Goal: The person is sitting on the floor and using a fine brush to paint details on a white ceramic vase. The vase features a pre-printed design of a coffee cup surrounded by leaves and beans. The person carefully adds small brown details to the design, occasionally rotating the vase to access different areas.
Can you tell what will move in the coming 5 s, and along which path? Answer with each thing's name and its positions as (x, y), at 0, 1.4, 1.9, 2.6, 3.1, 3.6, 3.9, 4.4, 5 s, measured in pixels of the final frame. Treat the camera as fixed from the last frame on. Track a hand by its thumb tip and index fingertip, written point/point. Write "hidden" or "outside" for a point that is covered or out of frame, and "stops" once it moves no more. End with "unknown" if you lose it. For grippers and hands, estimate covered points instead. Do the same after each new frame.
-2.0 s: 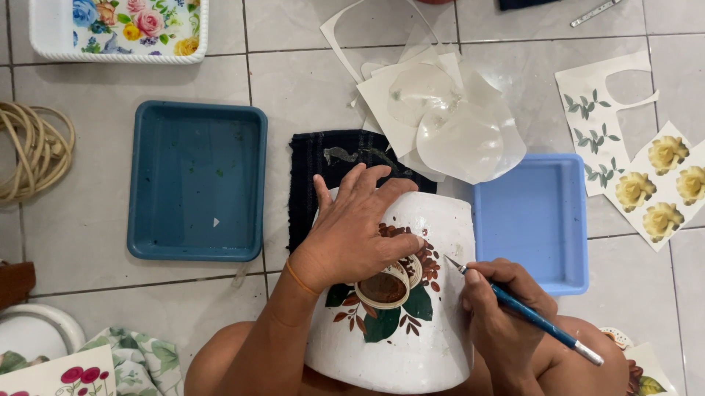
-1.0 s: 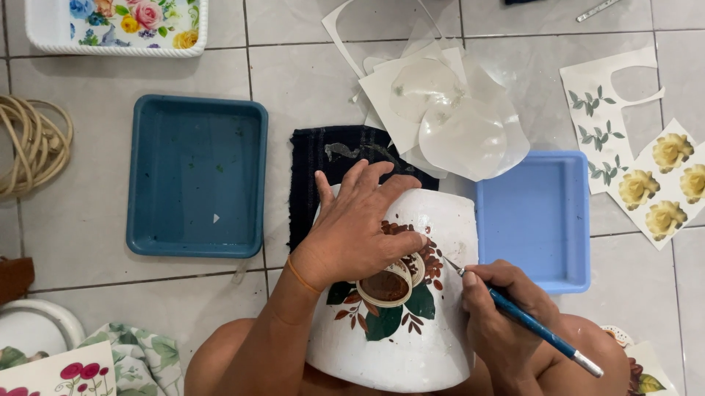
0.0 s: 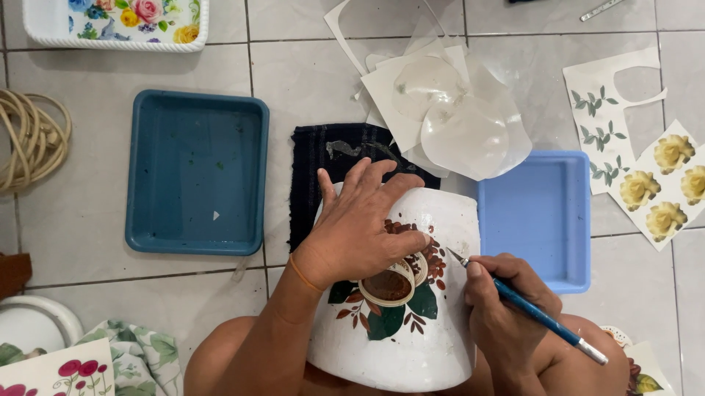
blue-handled fine-tipped craft tool: (528, 307) (557, 248) (526, 263) (522, 229) (539, 217) (532, 284) (526, 283) (526, 287) (520, 304)
left hand: (423, 239)/(423, 189) (424, 230)/(422, 188) (421, 222)/(421, 189) (415, 218)/(418, 191) (424, 226)/(420, 192) (420, 233)/(420, 190) stops
right hand: (477, 262)/(472, 266) (475, 224)/(478, 223) (462, 236)/(464, 233) (455, 225)/(457, 228) (473, 227)/(474, 221) (467, 241)/(469, 252) (465, 237)/(462, 251) (462, 238)/(464, 250) (464, 248)/(469, 268)

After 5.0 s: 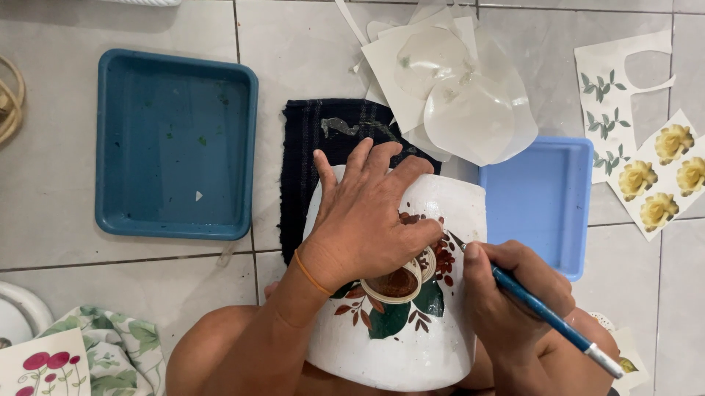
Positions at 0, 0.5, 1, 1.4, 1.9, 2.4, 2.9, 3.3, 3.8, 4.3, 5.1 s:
blue-handled fine-tipped craft tool: (535, 305) (532, 316) (542, 297) (551, 289) (556, 293) (559, 286) (568, 287) (567, 240) (556, 209) (540, 191) (527, 176)
left hand: (432, 224)/(430, 177) (431, 224)/(430, 176) (432, 224)/(430, 176) (431, 223)/(430, 176) (432, 225)/(431, 177) (432, 226)/(431, 178) (434, 226)/(430, 177) (433, 218)/(431, 177) (430, 216)/(431, 180) (420, 213)/(430, 178) (422, 211)/(431, 177)
right hand: (476, 242)/(480, 263) (474, 247)/(478, 270) (480, 242)/(480, 261) (486, 239)/(487, 256) (501, 256)/(498, 265) (513, 245)/(508, 257) (515, 244)/(512, 251) (494, 222)/(495, 214) (480, 207)/(482, 206) (474, 205)/(471, 210) (463, 202)/(463, 201)

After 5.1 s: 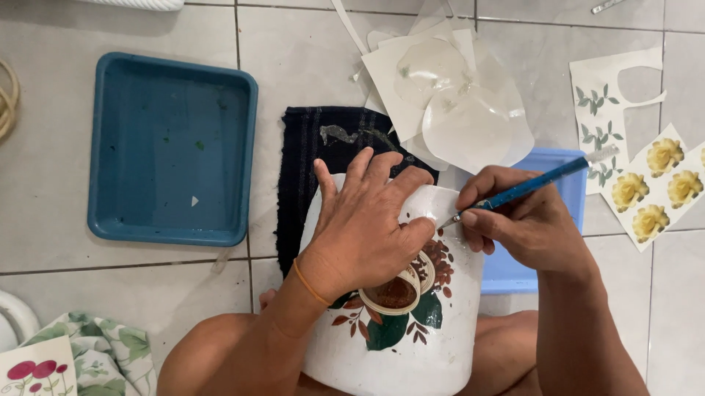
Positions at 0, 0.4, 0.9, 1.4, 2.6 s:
blue-handled fine-tipped craft tool: (525, 188) (526, 185) (544, 215) (544, 256) (541, 283)
right hand: (462, 213)/(462, 211) (461, 210)/(463, 212) (468, 215)/(475, 222) (472, 228)/(476, 234) (476, 236)/(480, 247)

